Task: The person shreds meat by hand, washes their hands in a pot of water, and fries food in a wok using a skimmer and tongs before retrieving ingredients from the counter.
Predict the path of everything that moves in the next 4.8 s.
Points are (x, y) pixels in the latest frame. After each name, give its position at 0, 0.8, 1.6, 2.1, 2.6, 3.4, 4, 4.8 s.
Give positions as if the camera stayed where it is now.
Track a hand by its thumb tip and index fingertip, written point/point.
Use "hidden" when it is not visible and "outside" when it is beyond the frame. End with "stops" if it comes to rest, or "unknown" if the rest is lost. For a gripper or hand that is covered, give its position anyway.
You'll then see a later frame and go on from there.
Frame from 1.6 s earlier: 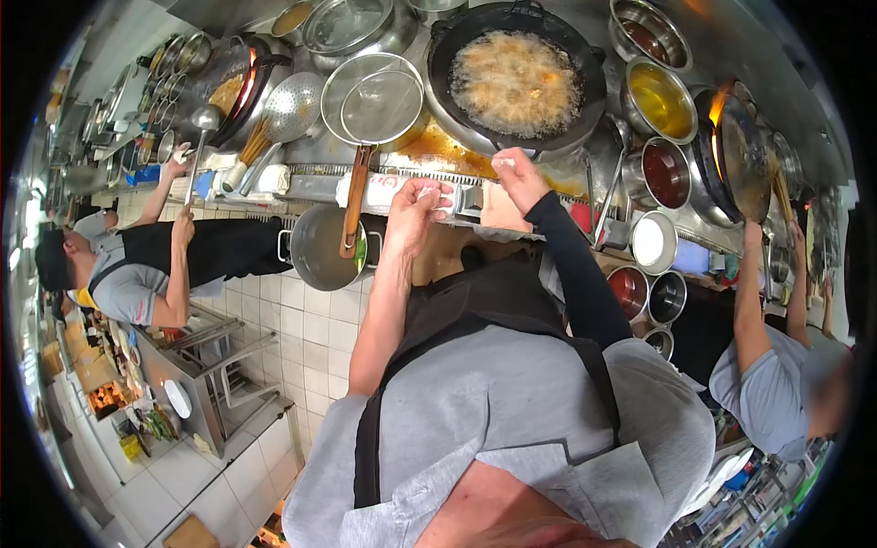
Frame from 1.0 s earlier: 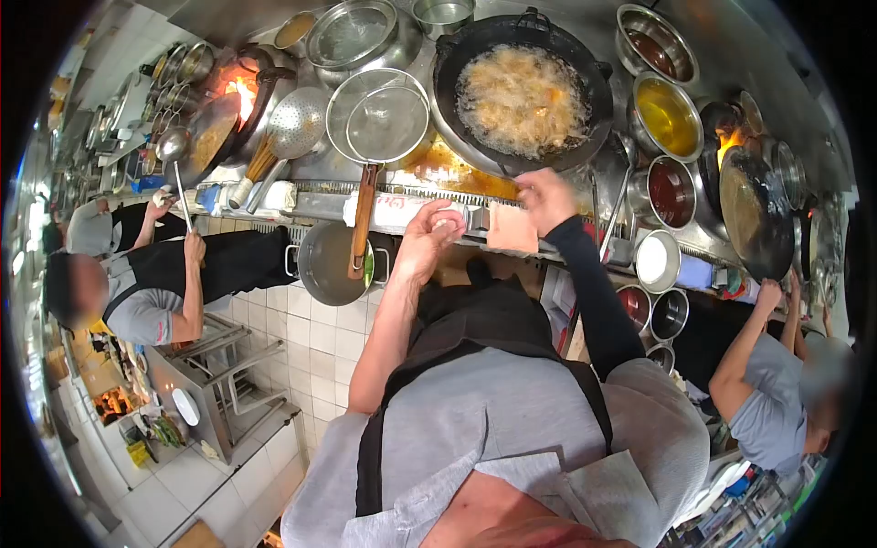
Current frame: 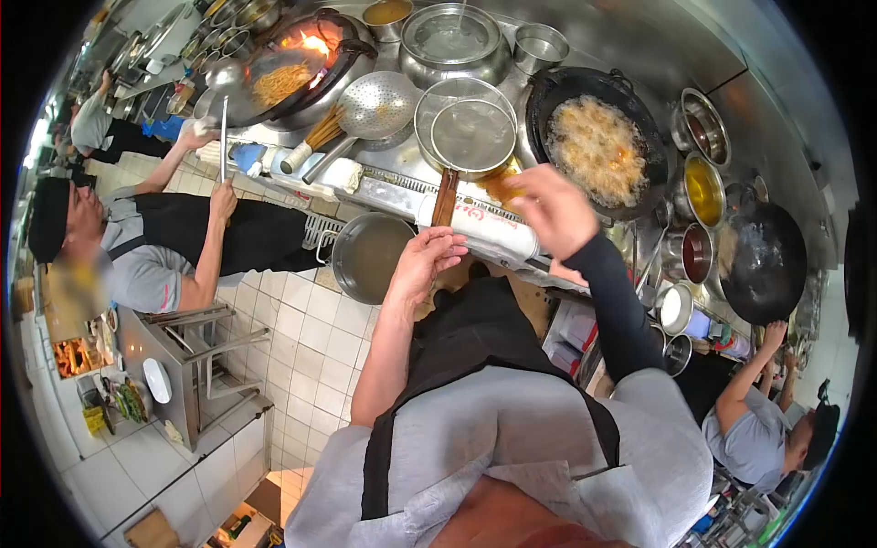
left hand: (447, 238)/(452, 231) (433, 111)/(434, 115) (426, 57)/(433, 56) (427, 52)/(430, 52) (458, 53)/(463, 36) (445, 9)/(444, 11) (453, 6)/(453, 12) (448, 8)/(447, 21)
right hand: (527, 199)/(519, 184) (457, 53)/(458, 51) (454, 45)/(460, 46) (437, 39)/(434, 45) (462, 27)/(441, 38) (452, 7)/(442, 11) (453, 9)/(456, 23) (448, 11)/(447, 17)

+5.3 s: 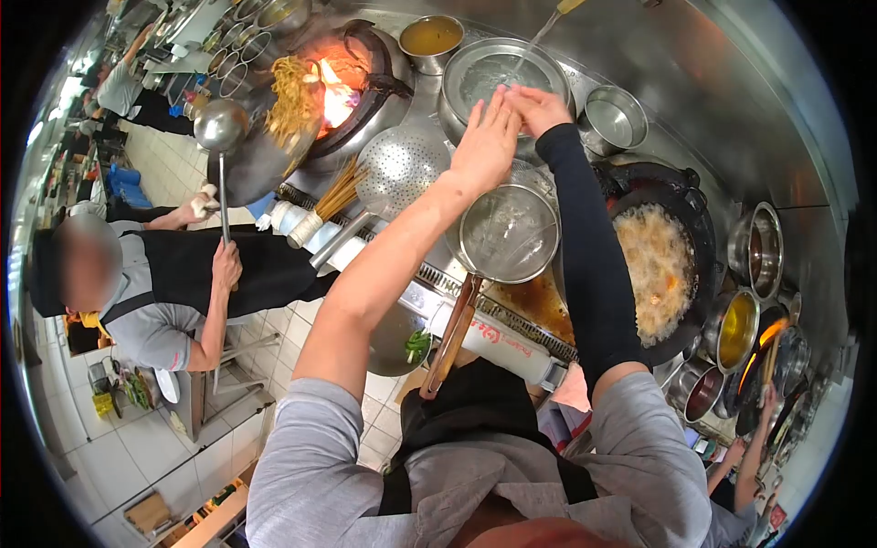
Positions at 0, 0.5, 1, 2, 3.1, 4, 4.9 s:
long steel ladle: hidden hidden hidden hidden (655, 426) (656, 394) (632, 294)
left hand: (505, 140)/(513, 108) (506, 147)/(513, 117) (502, 150)/(515, 125) (484, 138)/(488, 139) (525, 347)/(522, 342) (533, 406)/(535, 394) (532, 409)/(539, 401)
right hand: (513, 89)/(506, 95) (511, 92)/(514, 100) (498, 104)/(504, 102) (508, 105)/(518, 107) (525, 319)/(519, 320) (602, 437)/(602, 437) (600, 384)/(602, 374)

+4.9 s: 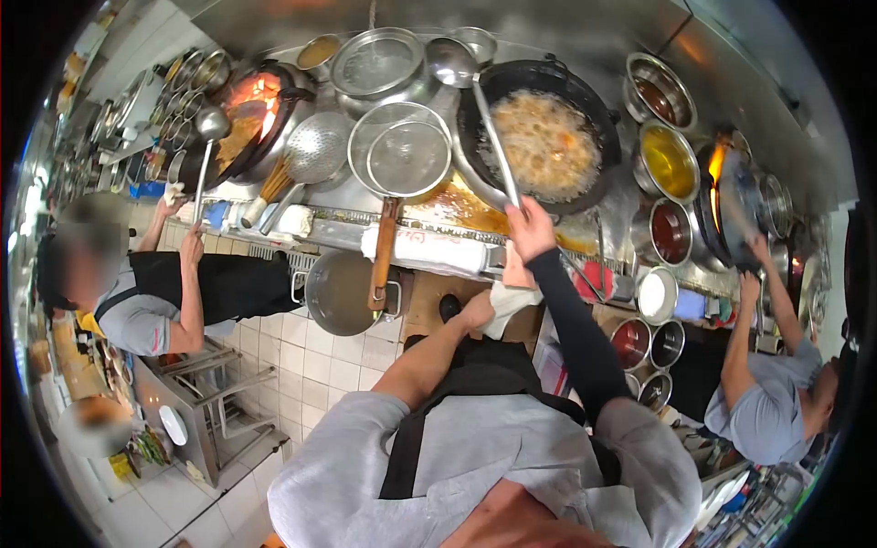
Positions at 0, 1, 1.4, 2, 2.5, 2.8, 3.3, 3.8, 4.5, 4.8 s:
long steel ladle: (485, 121) (434, 18) (385, 80) (425, 28) (399, 74) (493, 18) (393, 67) (407, 110) (552, 287) (618, 308)
small fine-mesh skimmer with wooden handle: (407, 163) (407, 163) (407, 163) (407, 163) (407, 163) (407, 163) (407, 163) (406, 162) (383, 161) (372, 164)
large wire strainer with wooden handle: (396, 153) (396, 153) (396, 153) (396, 153) (396, 153) (396, 153) (396, 153) (397, 152) (368, 153) (356, 155)
left hand: (492, 305)/(498, 298) (371, 387)/(366, 388) (374, 351)/(372, 352) (375, 357)/(377, 358) (386, 388)/(382, 386) (368, 367)/(368, 365) (352, 307)/(357, 307) (380, 266)/(394, 270) (384, 286)/(384, 288) (370, 302)/(367, 303)
right hand: (509, 210)/(508, 204) (439, 41)/(438, 50) (401, 72)/(415, 75) (428, 60)/(435, 72) (425, 61)/(429, 68) (507, 31)/(490, 31) (400, 93)/(404, 98) (436, 136)/(438, 145) (605, 375)/(586, 371) (641, 397)/(629, 390)

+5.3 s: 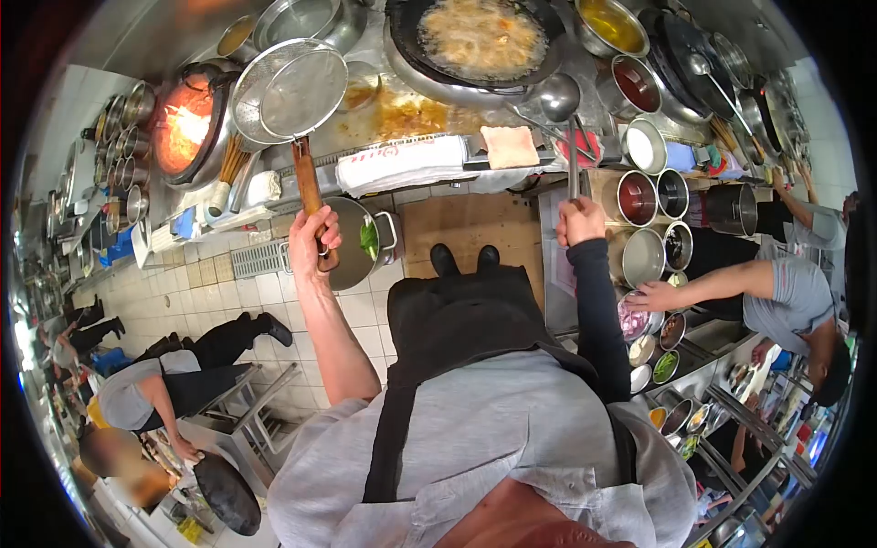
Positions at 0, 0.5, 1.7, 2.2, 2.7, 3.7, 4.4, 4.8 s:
long steel ladle: (571, 140) (473, 49) outside (325, 12) (397, 74) (560, 139) (442, 42) (403, 13)
small fine-mesh skimmer with wooden handle: (300, 99) (303, 93) (300, 83) (296, 103) (305, 97) (297, 87) (302, 95) (320, 105)
large wire strainer with wooden handle: (286, 95) (290, 86) (297, 72) (294, 90) (301, 84) (290, 72) (295, 81) (317, 92)
left hand: (325, 209)/(323, 211) (328, 193)/(318, 195) (336, 166)/(321, 167) (336, 189)/(323, 190) (341, 189)/(332, 189) (336, 184)/(325, 184) (334, 190)/(322, 189) (362, 199)/(346, 196)
right hand: (564, 203)/(569, 208) (532, 165)/(512, 145) (372, 0)/outside (352, 13)/(356, 20) (450, 84)/(438, 98) (566, 194)/(569, 202) (506, 130)/(484, 117) (346, 27)/(357, 25)

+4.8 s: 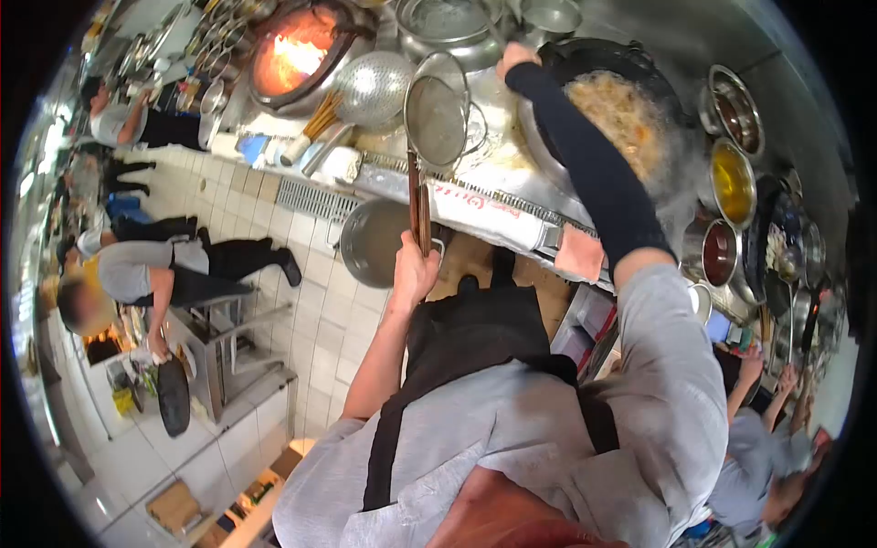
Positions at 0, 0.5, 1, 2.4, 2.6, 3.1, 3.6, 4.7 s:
long steel ladle: (567, 105) (539, 42) (508, 22) (498, 41) (503, 65) (520, 212) (548, 263) (655, 305)
small fine-mesh skimmer with wooden handle: (434, 123) (418, 103) (427, 105) (425, 114) (420, 113) (422, 114) (439, 119) (474, 127)
large wire strainer with wooden handle: (437, 105) (422, 87) (428, 89) (430, 97) (423, 97) (423, 100) (440, 103) (471, 117)
left hand: (430, 251)/(417, 239) (428, 216)/(415, 208) (429, 224)/(414, 214) (431, 234)/(415, 226) (420, 230)/(404, 222) (417, 230)/(405, 225) (433, 237)/(423, 231) (457, 239)/(457, 242)
right hand: (498, 60)/(509, 63) (576, 66)/(573, 74) (507, 42)/(516, 41) (517, 49)/(514, 57) (526, 84)/(526, 95) (544, 268)/(542, 281) (571, 332)/(552, 326) (630, 356)/(627, 362)

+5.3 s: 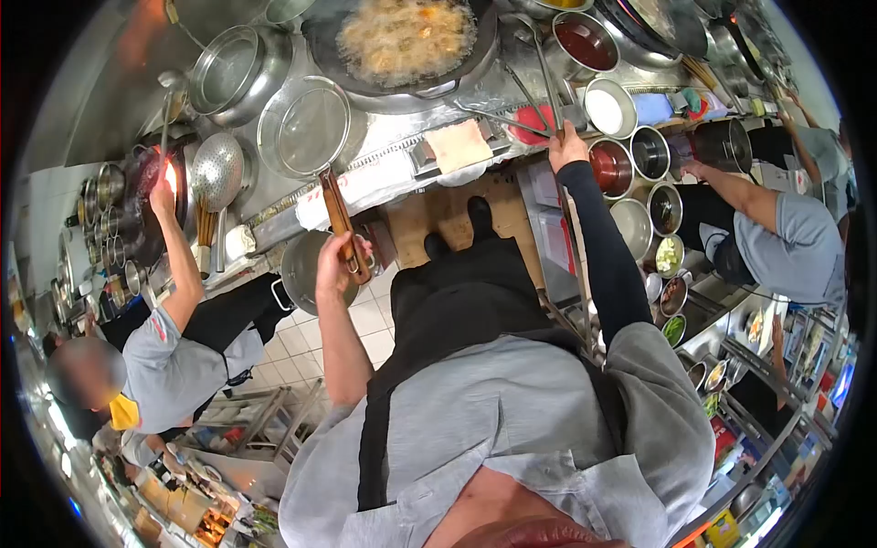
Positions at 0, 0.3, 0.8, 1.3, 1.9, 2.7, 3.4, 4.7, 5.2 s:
small fine-mesh skimmer with wooden handle: (311, 134) (312, 133) (312, 133) (312, 133) (312, 133) (310, 135) (258, 49) (452, 12) outside
large wire strainer with wooden handle: (302, 129) (304, 125) (304, 125) (304, 125) (304, 125) (297, 138) (273, 143) (286, 135) (284, 137)
left hand: (347, 232)/(352, 233) (467, 171)/(466, 171) (521, 112)/(529, 119) (492, 189)/(495, 198) (458, 186)/(469, 192) (340, 227)/(344, 234) (323, 234)/(319, 229) (322, 241)/(336, 241) (360, 298)/(362, 296)
right hand: (555, 136)/(565, 120) (559, 140)/(570, 120) (560, 140)/(569, 121) (510, 201)/(507, 199) (462, 182)/(467, 192) (342, 221)/(356, 218) (304, 89)/(310, 76) (505, 89)/(506, 89) (519, 66)/(526, 49)

